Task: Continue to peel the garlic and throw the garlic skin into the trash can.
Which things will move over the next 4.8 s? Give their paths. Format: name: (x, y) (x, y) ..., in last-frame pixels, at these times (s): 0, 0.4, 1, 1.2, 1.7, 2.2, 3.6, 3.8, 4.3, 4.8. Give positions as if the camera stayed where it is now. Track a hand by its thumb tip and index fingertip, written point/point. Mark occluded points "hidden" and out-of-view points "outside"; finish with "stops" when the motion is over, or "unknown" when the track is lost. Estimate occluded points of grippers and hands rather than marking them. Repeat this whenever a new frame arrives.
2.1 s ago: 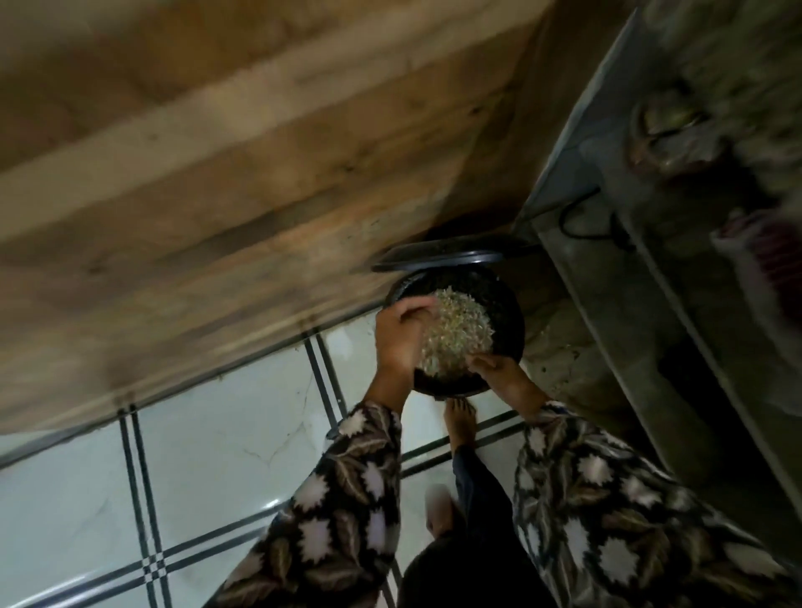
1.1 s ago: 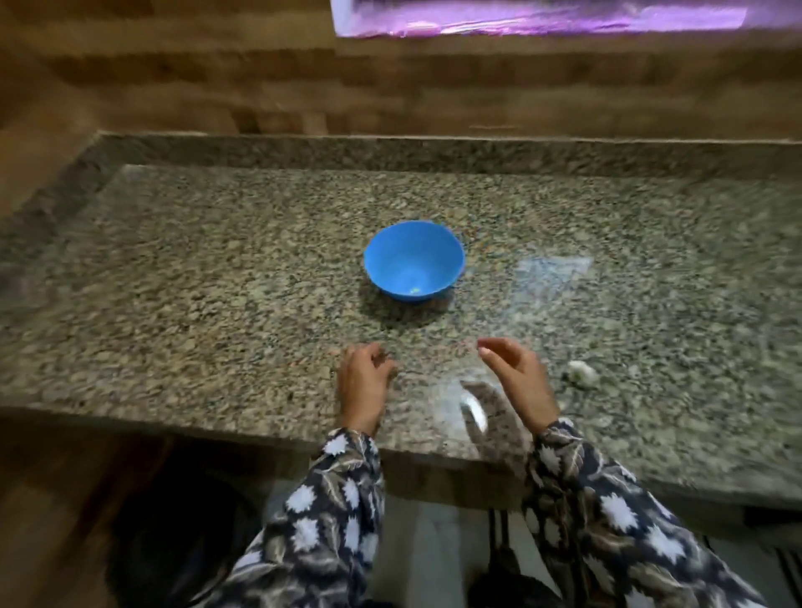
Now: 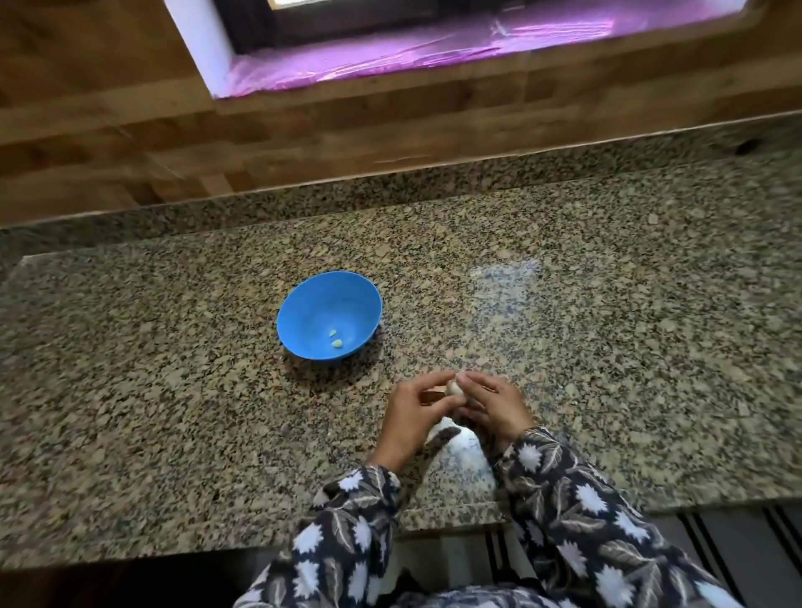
partial garlic bulb: (455, 389) (448, 381) (458, 392) (460, 393) (461, 403) (462, 403) (497, 384) (506, 379) (515, 376) (515, 376)
garlic clove: hidden hidden hidden hidden hidden (452, 402) (440, 385) (436, 392) (441, 392) (444, 405)
left hand: (461, 400)/(456, 371) (447, 400)/(446, 372) (448, 389)/(446, 372) (451, 392)/(451, 377) (454, 402)/(452, 384) (454, 402)/(452, 389) (440, 390)/(443, 380) (440, 393)/(437, 383) (438, 400)/(441, 386) (427, 407)/(427, 398)
right hand: (455, 379)/(454, 375) (447, 389)/(450, 374) (454, 403)/(455, 378) (455, 405)/(458, 381) (455, 415)/(457, 392) (455, 414)/(458, 393) (493, 393)/(493, 375) (502, 386)/(507, 359) (444, 402)/(441, 379) (440, 414)/(442, 404)

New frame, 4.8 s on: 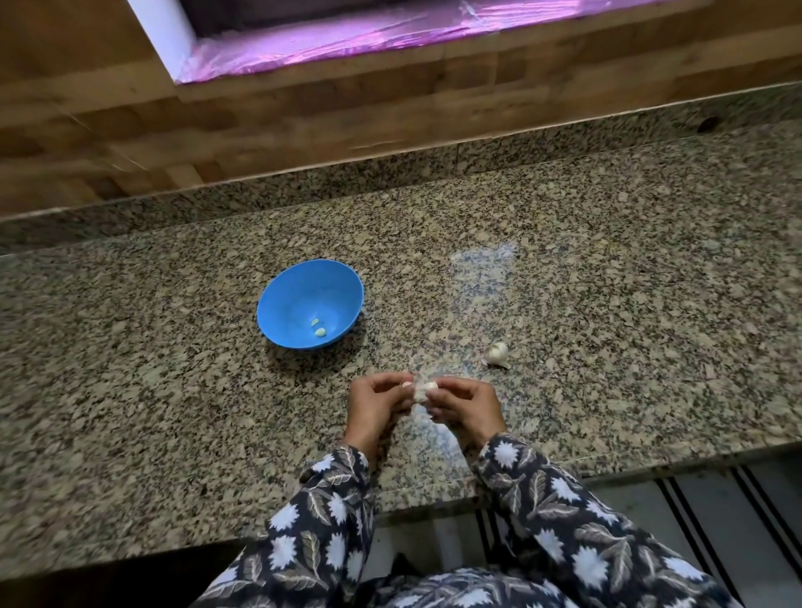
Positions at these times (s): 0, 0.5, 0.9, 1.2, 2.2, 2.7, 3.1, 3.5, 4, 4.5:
garlic clove: (430, 386) (437, 384) (428, 390) (393, 385) hidden hidden (433, 395) stops
left hand: (413, 389)/(413, 380) (423, 379)/(418, 372) (430, 388)/(426, 385) (396, 386)/(392, 383) (414, 399)/(411, 399) (419, 389)/(418, 387) (432, 394)/(436, 399) (431, 400)/(429, 393) (432, 400)/(429, 390) (420, 398)/(421, 390)
right hand: (427, 395)/(428, 385) (435, 391)/(436, 381) (426, 395)/(425, 377) (428, 406)/(432, 365) (429, 406)/(435, 366) (433, 401)/(433, 365) (433, 402)/(428, 391) (433, 399)/(430, 393) (431, 391)/(430, 380) (432, 394)/(425, 404)

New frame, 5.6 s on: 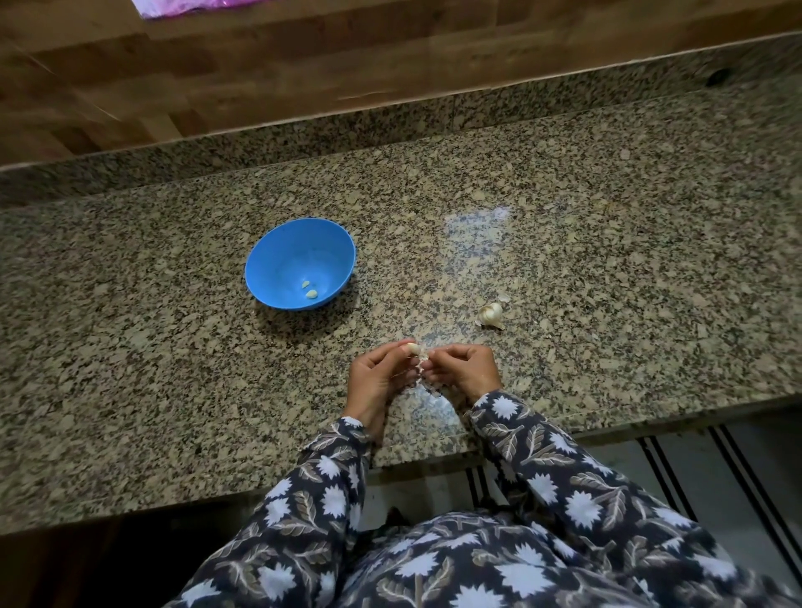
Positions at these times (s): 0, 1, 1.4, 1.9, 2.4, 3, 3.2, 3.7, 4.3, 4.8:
right hand: (430, 355)/(426, 359) (414, 354)/(411, 346) (418, 357)/(415, 349) (422, 355)/(420, 350) (418, 354)/(417, 351) (424, 351)/(425, 350) (428, 351)/(427, 350) (414, 360)/(414, 353) (420, 364)/(415, 351) (423, 352)/(418, 354)

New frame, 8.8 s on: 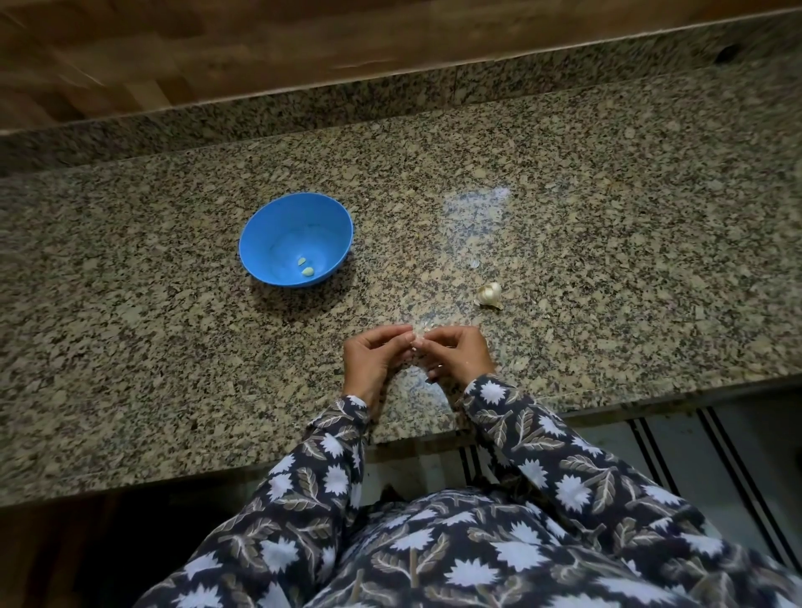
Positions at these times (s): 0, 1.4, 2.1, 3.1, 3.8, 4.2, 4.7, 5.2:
right hand: (412, 343)/(416, 343) (440, 330)/(431, 339) (422, 323)/(422, 334) (412, 337)/(415, 336) (427, 336)/(421, 339) (420, 338)/(420, 339) stops

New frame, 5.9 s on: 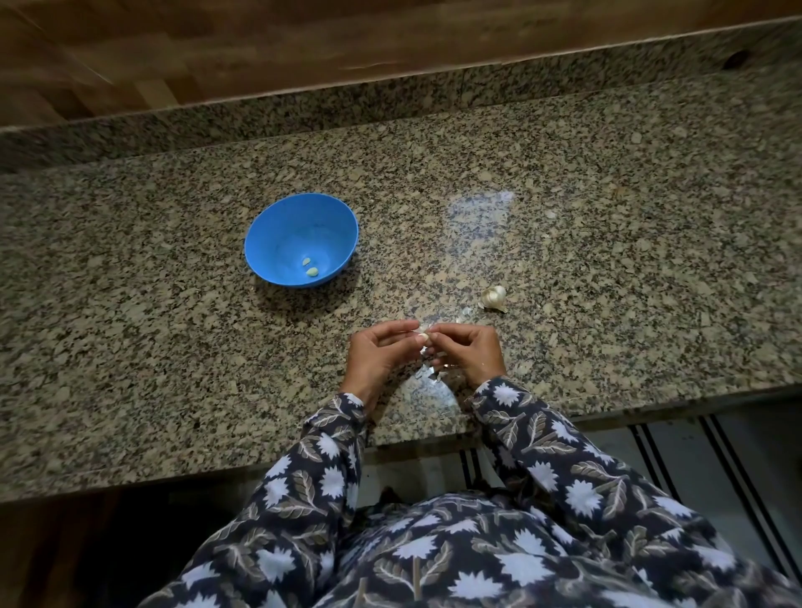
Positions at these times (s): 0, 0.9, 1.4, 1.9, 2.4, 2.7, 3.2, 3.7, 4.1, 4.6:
garlic clove: (424, 337) (411, 331) (419, 332) (379, 327) (343, 335) stops
left hand: (425, 343)/(419, 325) (407, 334)/(413, 332) (416, 337)/(418, 332) (377, 327)/(378, 325) (442, 358)/(413, 317) (479, 325)/(471, 290) (489, 332)/(491, 310) (450, 345)/(448, 314) (531, 361)/(534, 323) (437, 386)/(467, 376)
right hand: (431, 340)/(427, 333) (431, 341)/(425, 339) (425, 339)/(425, 334) (430, 337)/(426, 337) (516, 320)/(511, 325) (541, 334)/(536, 336) (535, 334)/(528, 340) (535, 342)/(528, 337) (571, 354)/(556, 344) (547, 347)/(537, 339)

